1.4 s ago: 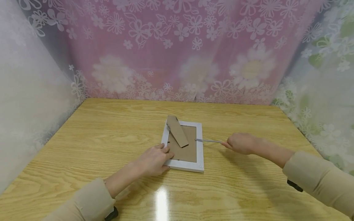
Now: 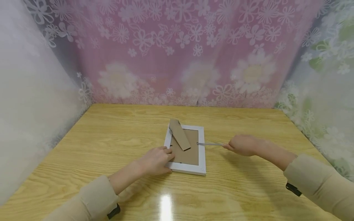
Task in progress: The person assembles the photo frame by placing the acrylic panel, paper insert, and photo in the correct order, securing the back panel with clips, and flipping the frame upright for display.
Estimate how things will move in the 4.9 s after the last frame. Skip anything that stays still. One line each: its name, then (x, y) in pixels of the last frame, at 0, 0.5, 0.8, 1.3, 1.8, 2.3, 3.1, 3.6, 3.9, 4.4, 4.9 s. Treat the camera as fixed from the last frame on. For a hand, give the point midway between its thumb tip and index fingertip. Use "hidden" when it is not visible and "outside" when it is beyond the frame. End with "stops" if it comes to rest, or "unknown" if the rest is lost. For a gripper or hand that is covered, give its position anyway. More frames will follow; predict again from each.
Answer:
white photo frame: (184, 147) (184, 147) (184, 147) (184, 148) (181, 146) (178, 145) stops
screwdriver with black and yellow handle: (230, 145) (234, 142) (237, 143) (239, 145) (238, 147) (238, 148) (236, 149) (234, 153) (234, 156) (232, 157) (231, 158)
left hand: (177, 164) (167, 145) (171, 142) (173, 146) (169, 147) (168, 152) (173, 161) (177, 161) (179, 162) (181, 160) (183, 160)
right hand: (233, 151) (234, 147) (237, 147) (240, 151) (240, 153) (240, 153) (238, 155) (237, 158) (236, 161) (231, 161) (230, 161)

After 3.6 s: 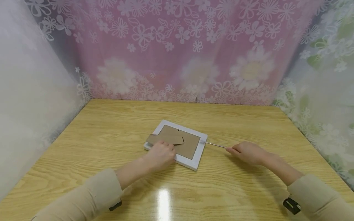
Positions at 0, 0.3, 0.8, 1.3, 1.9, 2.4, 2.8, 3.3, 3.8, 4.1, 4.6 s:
right hand: (235, 154) (234, 156) (229, 157) stops

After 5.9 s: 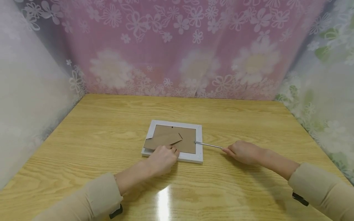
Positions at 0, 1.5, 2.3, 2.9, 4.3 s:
screwdriver with black and yellow handle: (228, 149) (228, 142) (233, 140) (229, 148) (249, 132)
right hand: (230, 155) (233, 147) (233, 146) (232, 154) (250, 133)

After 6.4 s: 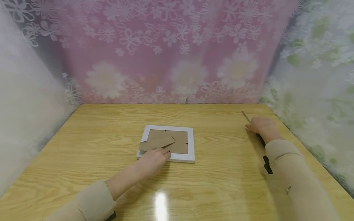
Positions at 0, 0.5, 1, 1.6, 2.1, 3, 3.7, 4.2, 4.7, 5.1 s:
white photo frame: (167, 142) (167, 142) (167, 142) (167, 142) (167, 142) (169, 140) (172, 137) (179, 130) (179, 127) (181, 134)
left hand: (171, 157) (171, 156) (169, 155) (170, 155) (168, 153) (165, 148) (163, 147) (162, 138) (163, 120) (163, 122)
right hand: (253, 128) (237, 126) (214, 128) (198, 127) (197, 132) (198, 134) (193, 129) (197, 125) (201, 120) (202, 123)

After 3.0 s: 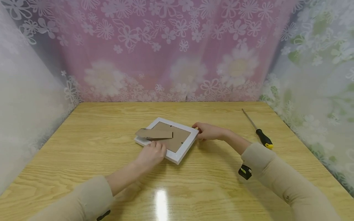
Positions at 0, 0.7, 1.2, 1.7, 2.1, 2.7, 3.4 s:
white photo frame: (168, 138) (171, 135) (178, 128) (178, 125) (179, 132) (177, 141) (174, 139)
left hand: (164, 146) (162, 145) (161, 136) (162, 118) (162, 120) (162, 131) (159, 133)
right hand: (197, 132) (192, 127) (196, 123) (201, 118) (201, 121) (196, 130) (193, 131)

